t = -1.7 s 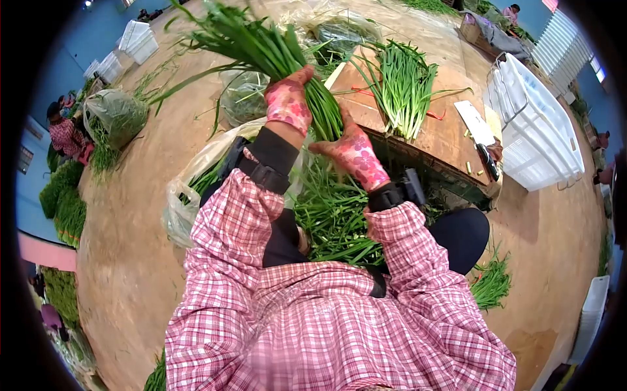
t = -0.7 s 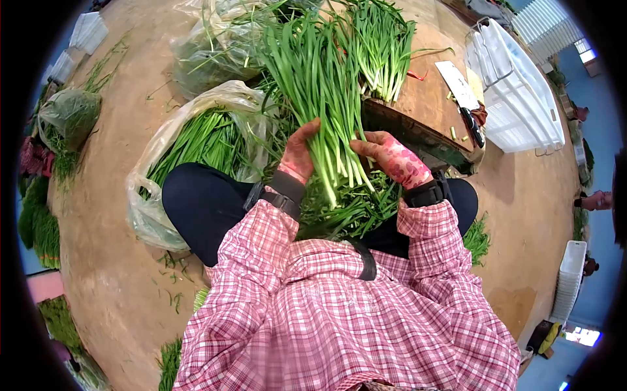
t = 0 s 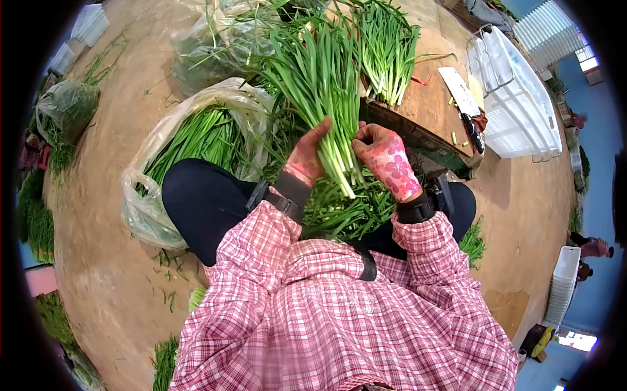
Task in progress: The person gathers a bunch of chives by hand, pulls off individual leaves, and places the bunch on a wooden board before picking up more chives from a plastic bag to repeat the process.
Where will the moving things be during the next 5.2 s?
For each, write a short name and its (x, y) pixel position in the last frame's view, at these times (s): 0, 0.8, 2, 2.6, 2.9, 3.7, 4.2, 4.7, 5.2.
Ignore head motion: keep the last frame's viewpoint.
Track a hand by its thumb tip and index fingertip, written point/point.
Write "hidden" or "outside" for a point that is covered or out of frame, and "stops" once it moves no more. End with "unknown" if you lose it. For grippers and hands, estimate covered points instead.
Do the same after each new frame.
bunch of green chives: (321, 100) (295, 95) (293, 83) (332, 5) outside (304, 72) (285, 74) (289, 90) (285, 85)
left hand: (326, 122)/(347, 119) (290, 114)/(320, 98) (310, 117)/(318, 109) (343, 75)/(326, 38) (360, 49)/(352, 7) (320, 107)/(327, 74) (312, 84)/(314, 88) (310, 99)/(316, 96) (318, 104)/(321, 97)
right hand: (356, 142)/(359, 140) (335, 136)/(329, 126) (350, 141)/(352, 146) (342, 25)/(338, 17) (362, 25)/(359, 14) (368, 130)/(376, 131) (378, 162)/(378, 159) (348, 128)/(368, 100) (321, 164)/(337, 113)

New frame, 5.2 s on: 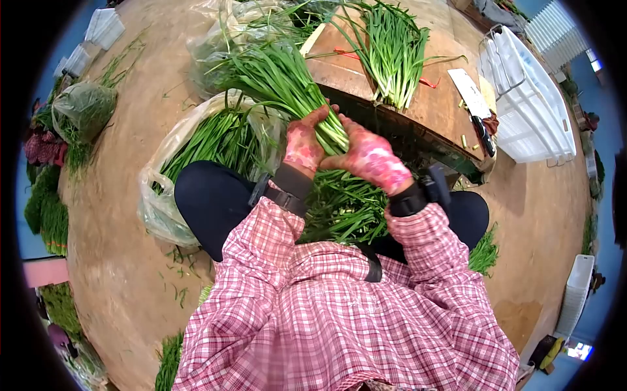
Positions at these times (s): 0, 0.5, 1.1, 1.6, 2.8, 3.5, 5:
bunch of green chives: (291, 90) (303, 96) (250, 71) (329, 80) (306, 83) (317, 87) (310, 95)
left hand: (324, 108)/(328, 101) (329, 105)/(333, 105) (286, 80)/(286, 82) (311, 102)/(336, 110) (340, 115)/(346, 117) (339, 118)/(353, 114) (340, 111)/(350, 106)
right hand: (325, 166)/(343, 117) (355, 138)/(352, 121) (396, 169)/(401, 142) (332, 150)/(331, 150) (356, 130)/(360, 133) (333, 162)/(334, 163) (362, 129)/(367, 131)

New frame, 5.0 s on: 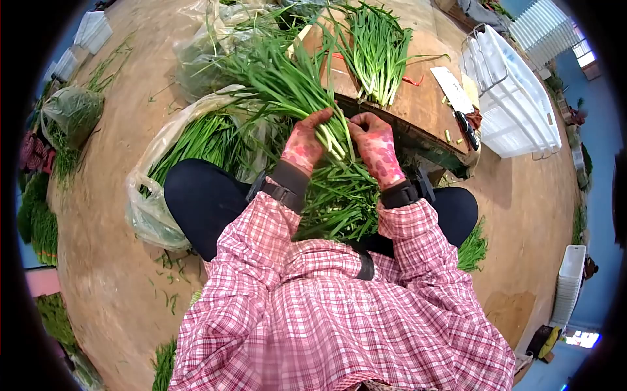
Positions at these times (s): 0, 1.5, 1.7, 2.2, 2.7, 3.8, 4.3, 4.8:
bunch of green chives: (296, 93) (289, 96) (288, 91) (403, 16) (377, 43) (387, 47) (382, 44) (377, 41)
left hand: (325, 108)/(334, 104) (324, 113)/(329, 105) (325, 120)/(332, 109) outside (366, 19)/(339, 12) (384, 67)/(384, 44) unknown
right hand: (347, 125)/(351, 127) (335, 133)/(354, 122) (320, 161)/(327, 146) (388, 75)/(391, 82) (387, 77)/(382, 87) (408, 63)/(409, 67) (401, 79)/(401, 79) (379, 69)/(393, 67)

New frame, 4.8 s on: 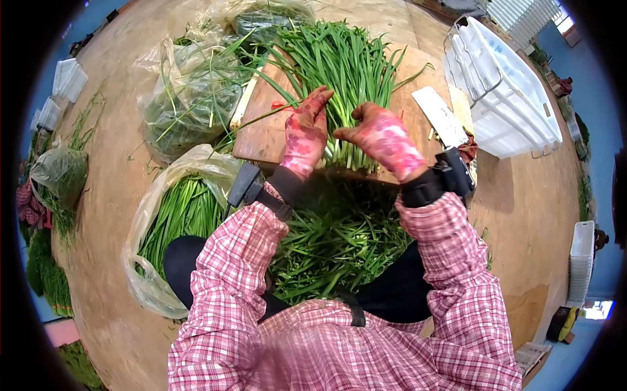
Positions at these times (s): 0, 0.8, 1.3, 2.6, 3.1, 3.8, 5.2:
bunch of green chives: (335, 88) (338, 85) (335, 82) (341, 84) (342, 81) (342, 78) (322, 82)
left hand: (322, 107)/(329, 92) (337, 111)/(337, 114) (326, 124)/(325, 122) (342, 100)/(327, 94) (352, 107)/(344, 104) (354, 109)/(346, 106) (167, 211)/(167, 208)
right hand: (341, 130)/(361, 118) (354, 120)/(363, 115) (351, 123)/(357, 122) (358, 101)/(359, 121) (364, 94)/(365, 97) (360, 105)/(363, 106) (305, 155)/(301, 140)

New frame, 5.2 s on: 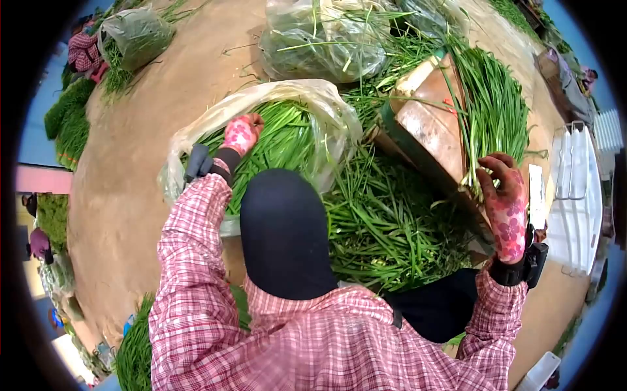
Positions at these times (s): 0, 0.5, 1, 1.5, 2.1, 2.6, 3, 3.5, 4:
bunch of green chives: hidden hidden hidden (278, 132) (267, 111) (270, 124) (253, 128) (246, 114) outside
translucent white plastic bag of chives: (266, 147) (258, 132) (259, 140) (266, 137) (261, 136) (252, 144) stops
left hand: (264, 123)/(263, 121) (273, 83)/(263, 64) (296, 109)/(283, 93) (295, 103)/(278, 96) (273, 88)/(263, 75) (284, 113)/(279, 98) (257, 103)/(262, 97) (265, 144)/(276, 135) (198, 118)/(199, 116)
right hand: (480, 176)/(486, 163) (299, 129)/(301, 128) (307, 76)/(309, 80) (306, 76)/(310, 78) (295, 84)/(298, 83) (268, 95)/(280, 83) (272, 113)/(278, 102) (281, 70)/(289, 60) unknown

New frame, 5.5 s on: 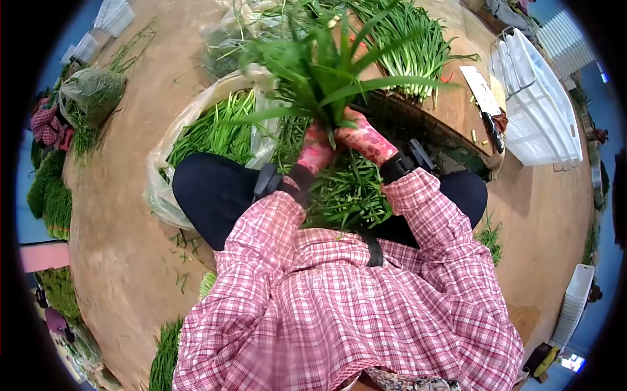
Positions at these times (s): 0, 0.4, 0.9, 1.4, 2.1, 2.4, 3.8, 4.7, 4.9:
bunch of green chives: (323, 83) (275, 46) (227, 93) (237, 113) (239, 111) (228, 112) (218, 117) (225, 104) (210, 94)
left hand: (335, 124)/(334, 109) (295, 91)/(299, 76) (199, 70)/(202, 55) (181, 90)/(182, 74) (176, 98)/(174, 79) (161, 106)/(159, 89) (153, 106)/(153, 89) (165, 88)/(165, 73) (159, 79)/(159, 69)
right hand: (321, 129)/(326, 101) (291, 111)/(309, 68) (380, 114)/(378, 102) (366, 113)/(363, 113) (358, 121)/(357, 128) (376, 118)/(376, 113) (404, 133)/(398, 128) (364, 118)/(371, 116) (400, 134)/(401, 131)

